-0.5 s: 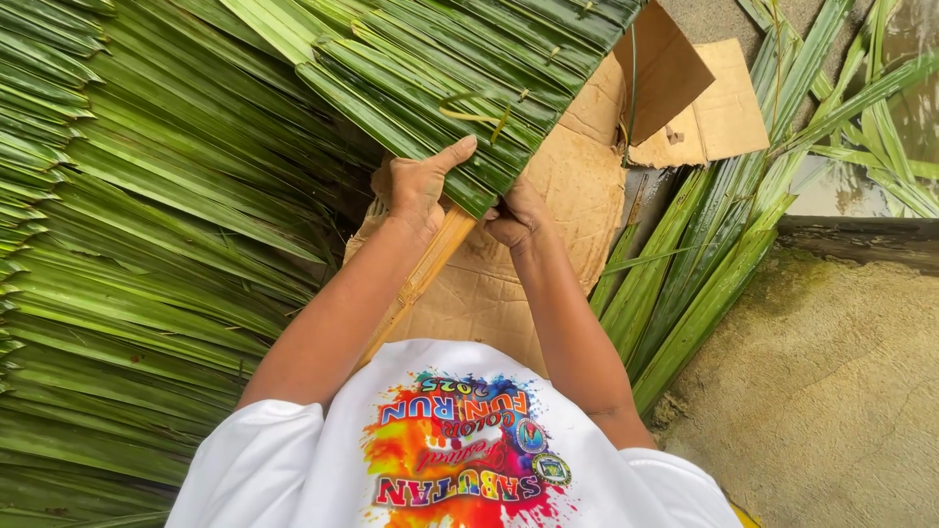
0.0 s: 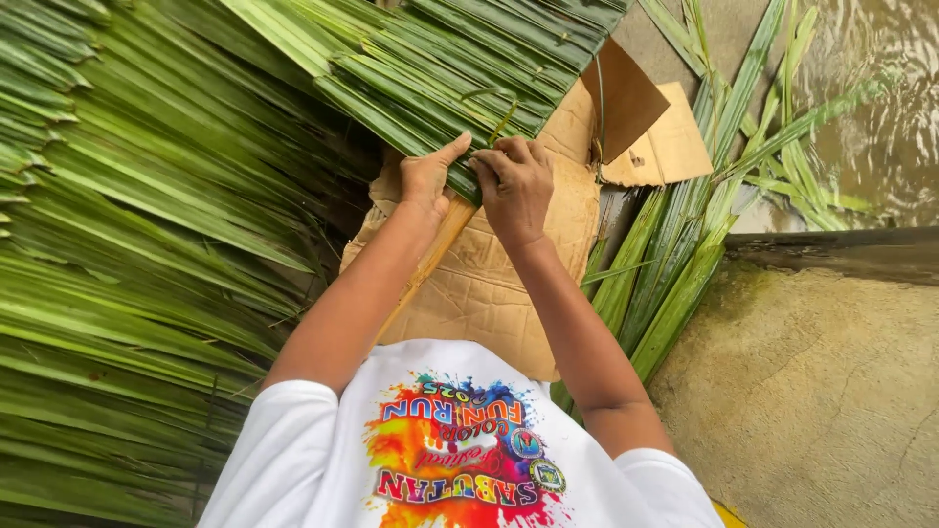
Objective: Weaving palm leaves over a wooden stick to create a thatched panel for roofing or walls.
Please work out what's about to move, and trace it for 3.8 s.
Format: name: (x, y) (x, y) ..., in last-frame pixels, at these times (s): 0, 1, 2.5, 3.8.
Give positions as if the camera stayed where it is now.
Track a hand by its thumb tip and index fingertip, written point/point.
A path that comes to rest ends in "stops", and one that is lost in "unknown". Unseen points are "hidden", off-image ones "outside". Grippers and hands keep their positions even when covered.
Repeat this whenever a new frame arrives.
woven palm leaf panel on wooden stick: (455, 76) (440, 72) (427, 73) (446, 64)
thin green binding strip: (496, 120) (487, 189) (460, 105) (441, 135)
left hand: (471, 140)/(453, 155) (449, 127)/(431, 153) (449, 135)/(421, 169) (444, 138)/(433, 164)
right hand: (469, 159)/(474, 157) (494, 181)/(470, 189) (424, 105)/(422, 109) (440, 186)/(452, 226)

